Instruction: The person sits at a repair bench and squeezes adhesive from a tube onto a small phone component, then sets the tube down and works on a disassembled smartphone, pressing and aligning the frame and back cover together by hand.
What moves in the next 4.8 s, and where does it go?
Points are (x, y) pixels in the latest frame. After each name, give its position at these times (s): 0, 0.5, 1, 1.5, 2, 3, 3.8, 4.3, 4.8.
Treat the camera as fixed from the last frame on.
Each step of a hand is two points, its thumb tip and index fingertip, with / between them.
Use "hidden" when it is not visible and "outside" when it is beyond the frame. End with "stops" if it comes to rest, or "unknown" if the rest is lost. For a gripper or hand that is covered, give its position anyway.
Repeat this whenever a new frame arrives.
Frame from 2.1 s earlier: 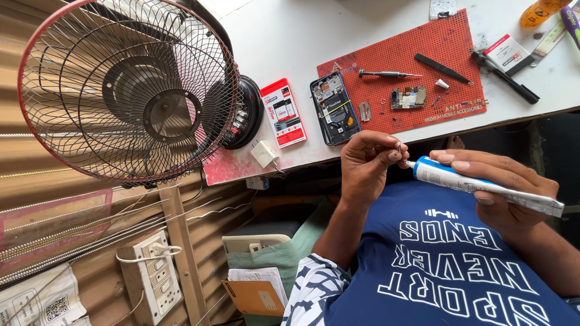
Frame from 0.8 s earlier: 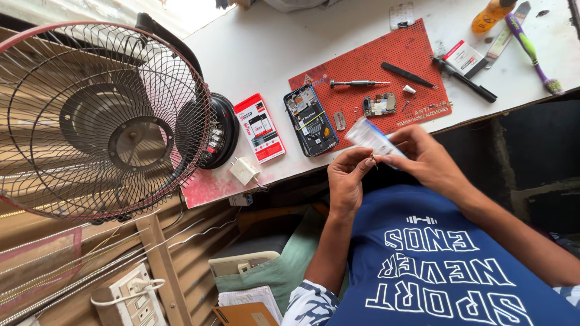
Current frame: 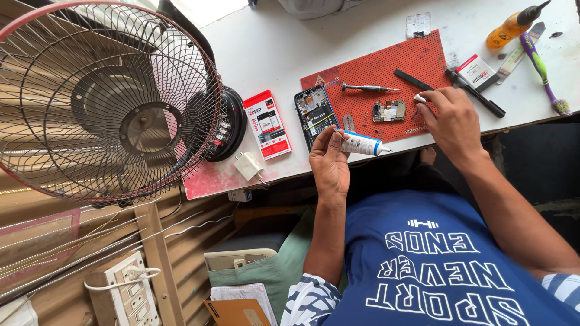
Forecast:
white and blue adhesive tube: (357, 143) (347, 141) (349, 142) (350, 142) (351, 142) (361, 143) (359, 141) (364, 139) (428, 60)
small white tube cap: (420, 99) (401, 144) (395, 152) (394, 151) (394, 151) (397, 155) (396, 147) (399, 146) (457, 79)
tiny phone component: (342, 135) (329, 132) (330, 132) (330, 132) (331, 132) (355, 138) (356, 137) (359, 137) (323, 147)
left hand: (335, 136)/(333, 128) (326, 137)/(323, 128) (327, 137)/(324, 128) (327, 137)/(324, 128) (327, 137)/(325, 127) (350, 143)/(345, 133) (352, 142)/(346, 133) (356, 142)/(351, 133) (319, 150)/(315, 144)
right hand: (419, 105)/(423, 98) (406, 150)/(408, 140) (400, 160)/(402, 149) (399, 161)/(401, 150) (399, 161)/(401, 150) (397, 154)/(394, 142) (397, 148)/(399, 140) (406, 141)/(400, 158) (462, 74)/(448, 89)

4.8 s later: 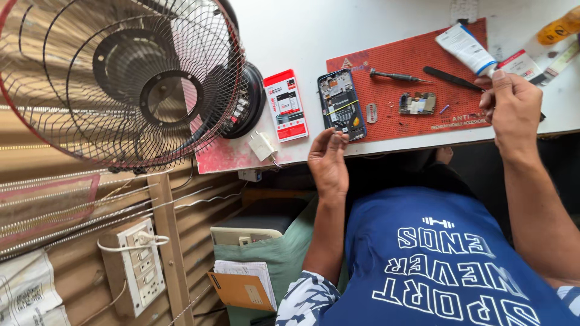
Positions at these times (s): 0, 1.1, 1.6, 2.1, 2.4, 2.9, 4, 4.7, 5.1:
tiny phone component: (340, 133) (328, 130) (380, 153) (421, 162) (430, 161) (428, 154) stops
disassembled smartphone frame with battery: (342, 105) (348, 119) (397, 176) (426, 183) (432, 191) (422, 194) (423, 194) (428, 189) (433, 188)
left hand: (335, 136)/(332, 129) (326, 131)/(323, 126) (375, 156)/(374, 147) (412, 164)/(417, 154) (421, 165)/(426, 155) (423, 159)/(420, 148) (421, 159)/(417, 150) stops
right hand: (499, 69)/(480, 84) (380, 129)/(372, 113) (419, 202)/(417, 164) (451, 166)/(455, 143) (455, 169)/(438, 152) (444, 167)/(435, 149) stops

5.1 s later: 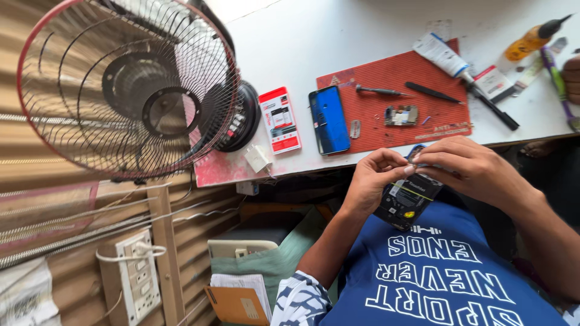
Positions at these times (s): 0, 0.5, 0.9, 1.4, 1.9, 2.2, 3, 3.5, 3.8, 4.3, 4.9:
tiny phone component: (411, 164) (414, 167) (418, 170) (418, 176) (419, 178) (418, 177) hidden hidden hidden hidden hidden
disassembled smartphone frame with battery: (411, 190) (411, 191) (412, 192) (414, 197) stops
left hand: (407, 170)/(403, 162) (407, 171)/(404, 164) (403, 178)/(401, 161) (401, 192)/(410, 159) (407, 191)/(414, 163) (408, 191)/(414, 163) (408, 194)/(415, 164) (410, 194)/(416, 165) (410, 193)/(417, 164) (411, 188)/(416, 163) (410, 186)/(414, 162)
right hand: (426, 177)/(421, 159) (425, 175)/(422, 159) (422, 176)/(426, 165) (422, 181)/(426, 173) (422, 182)/(427, 175) (421, 181)/(425, 175) (421, 182)/(424, 173) (421, 183)/(424, 174) (422, 182)/(426, 173) (420, 180)/(423, 171) (422, 179)/(427, 167)

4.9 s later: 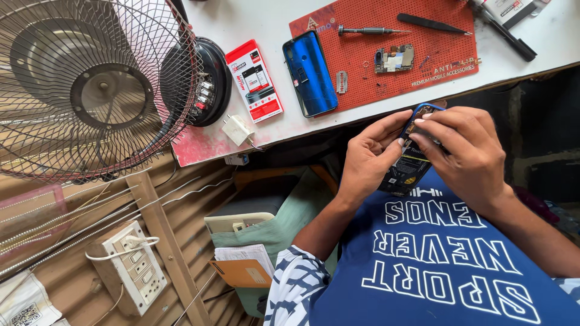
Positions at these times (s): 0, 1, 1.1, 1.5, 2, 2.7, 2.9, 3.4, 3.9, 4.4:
disassembled smartphone frame with battery: (411, 154) (419, 147) (413, 147) (372, 186) (380, 191) (387, 190) stops
black tweezers: (432, 24) (432, 24) (432, 24) (432, 24) (442, 21) (457, 183) (455, 180) (447, 183) (443, 185) (442, 185)
left hand: (404, 140)/(408, 111) (405, 144)/(410, 111) (402, 142)/(408, 109) (370, 177)/(382, 151) (375, 178)/(387, 159) (385, 170)/(394, 160) (387, 172)/(397, 160) stops
right hand: (417, 132)/(422, 118) (433, 119)/(433, 98) (434, 118)/(430, 97) (469, 74)/(469, 61) (459, 34)/(453, 17) (431, 189)/(440, 174) (430, 187)/(435, 172) (424, 189)/(429, 174) (422, 190)/(425, 176) (420, 190)/(423, 176)

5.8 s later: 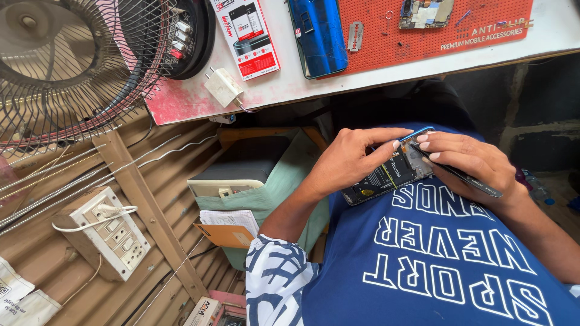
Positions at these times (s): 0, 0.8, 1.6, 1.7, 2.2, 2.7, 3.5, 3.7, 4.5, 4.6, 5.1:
left hand: (395, 146)/(408, 130) (394, 145)/(407, 130) (394, 146)/(407, 130) (394, 145)/(407, 129) (401, 147)/(400, 138) stops

